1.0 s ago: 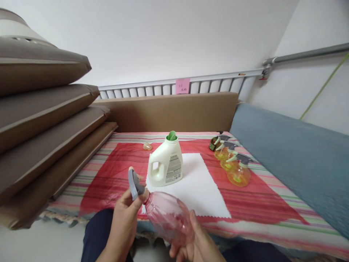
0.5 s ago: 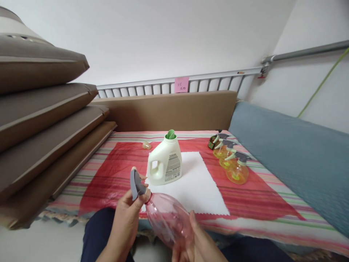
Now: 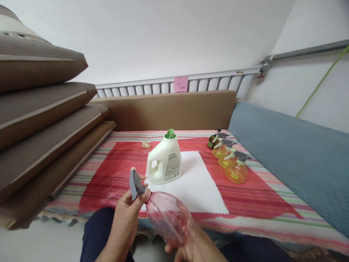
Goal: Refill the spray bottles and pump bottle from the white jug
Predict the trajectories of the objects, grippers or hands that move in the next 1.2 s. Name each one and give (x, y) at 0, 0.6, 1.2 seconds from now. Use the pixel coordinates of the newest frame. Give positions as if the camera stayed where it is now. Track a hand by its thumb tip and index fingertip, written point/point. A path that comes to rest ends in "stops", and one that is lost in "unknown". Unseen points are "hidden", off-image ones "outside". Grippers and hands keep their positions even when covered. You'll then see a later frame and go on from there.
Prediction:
right hand: (189, 219)/(171, 206) (187, 215)/(167, 214) (189, 214)/(167, 209)

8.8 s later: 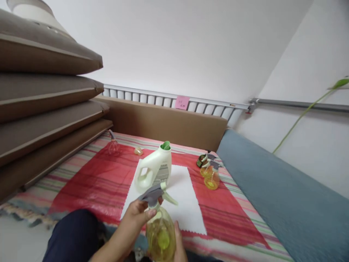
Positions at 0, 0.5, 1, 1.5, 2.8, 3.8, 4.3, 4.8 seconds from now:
yellow spray bottle body: hidden (160, 237) (161, 236) (161, 236) (159, 235) hidden hidden (205, 202)
grey and pale green spray head with tube: (154, 194) (151, 194) (153, 193) (151, 195) (124, 184) (130, 160) (137, 159) (147, 154)
white jug with green spout: (155, 168) (155, 168) (155, 168) (155, 168) (155, 168) (155, 168) (158, 170) (163, 168)
left hand: (158, 210)/(159, 202) (156, 208)/(157, 199) (157, 211)/(159, 197) (156, 210)/(159, 198) (139, 193)/(137, 183) (133, 157)/(139, 156) (142, 157)/(148, 156) unknown

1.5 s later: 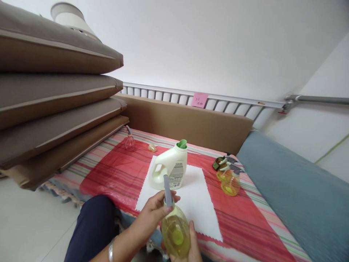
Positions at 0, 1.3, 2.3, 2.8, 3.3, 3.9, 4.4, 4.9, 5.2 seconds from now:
yellow spray bottle body: (176, 231) (174, 230) hidden hidden (224, 207) (259, 181) (250, 178) (239, 177) (239, 174)
grey and pale green spray head with tube: (168, 191) (144, 177) (147, 155) (153, 154) (163, 150) (177, 145) (176, 152) stops
white jug with green spout: (170, 167) (170, 167) (170, 167) (174, 167) (180, 166) (188, 165) (183, 174) stops
left hand: (174, 206)/(176, 195) (158, 187)/(156, 178) (150, 152)/(155, 151) (158, 153)/(163, 153) unknown

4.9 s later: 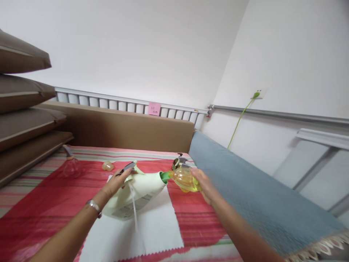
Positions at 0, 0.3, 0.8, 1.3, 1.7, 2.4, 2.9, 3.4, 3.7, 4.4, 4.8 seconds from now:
yellow spray bottle body: (185, 179) (184, 176) (183, 172) (181, 169) (172, 167) (161, 167) (157, 169) (181, 173) (188, 209) (167, 232) (141, 238)
grey and pale green spray head with tube: (127, 170) (127, 169) (128, 170) (130, 170) (130, 170) (128, 171) (128, 172) (112, 174) (93, 178) (78, 181) (74, 194)
white jug with green spout: (136, 194) (135, 194) (136, 194) (137, 195) (136, 195) (132, 196) (131, 197) (120, 195) (109, 192) (116, 189) (116, 189)
left hand: (131, 168)/(134, 171) (131, 168)/(135, 171) (132, 168)/(136, 171) (134, 169)/(137, 173) (133, 169)/(137, 173) (130, 171)/(135, 174) (130, 172)/(134, 174) (114, 172)/(120, 173) (90, 173)/(102, 173) (76, 179)/(85, 173) unknown
right hand: (192, 169)/(189, 169) (188, 167)/(188, 166) (185, 166)/(187, 162) (179, 167)/(185, 158) (169, 174)/(170, 159) (160, 182)/(154, 163) (155, 183)/(147, 165) (186, 163)/(186, 159) (196, 197)/(186, 196) (177, 216)/(166, 215) (156, 218)/(147, 215)

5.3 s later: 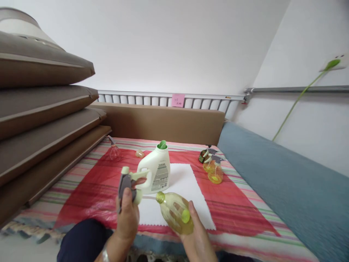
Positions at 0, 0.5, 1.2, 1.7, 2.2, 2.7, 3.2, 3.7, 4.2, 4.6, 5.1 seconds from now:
yellow spray bottle body: (176, 213) (167, 213) (163, 220) (164, 221) (165, 230) (161, 219) (160, 213) (162, 216) (160, 217) (163, 206) (158, 205)
grey and pale green spray head with tube: (128, 187) (135, 186) (133, 179) (135, 181) (144, 181) (158, 186) (159, 189) (169, 209) (163, 212) (167, 197) (160, 194)
left hand: (128, 185)/(137, 182) (135, 185)/(147, 189) (132, 177)/(144, 188) (136, 181)/(147, 193) (146, 181)/(156, 194) (162, 191)/(165, 195) (163, 195)/(163, 194) (171, 215)/(172, 211) (169, 219)/(168, 206) (170, 206)/(169, 198) (166, 207)/(163, 194)
right hand: (192, 201)/(179, 195) (176, 221)/(181, 197) (177, 223)/(167, 202) (178, 221)/(167, 205) (178, 212)/(147, 230) (171, 207)/(153, 216) (168, 206)/(157, 216) (187, 220)/(185, 213) (166, 216)/(160, 212) (167, 198)/(166, 198) (159, 195)/(159, 196)

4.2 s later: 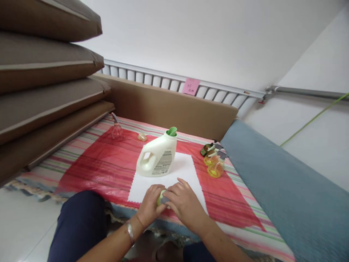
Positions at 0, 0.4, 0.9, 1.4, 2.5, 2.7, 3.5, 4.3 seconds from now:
yellow spray bottle body: (160, 200) (164, 191) (158, 189) (158, 186) (153, 195) stops
grey and pale green spray head with tube: (165, 197) (170, 183) (162, 179) (160, 176) stops
left hand: (169, 203)/(169, 192) (171, 192)/(170, 184) (167, 192)/(164, 179) (164, 183)/(162, 180) (164, 187)/(164, 179) (165, 192)/(165, 177) (166, 193)/(165, 184) (166, 191)/(165, 177)
right hand: (168, 201)/(162, 197) (170, 185)/(168, 184) (161, 180)/(161, 181) (159, 179)/(161, 179) (159, 179)/(160, 180) stops

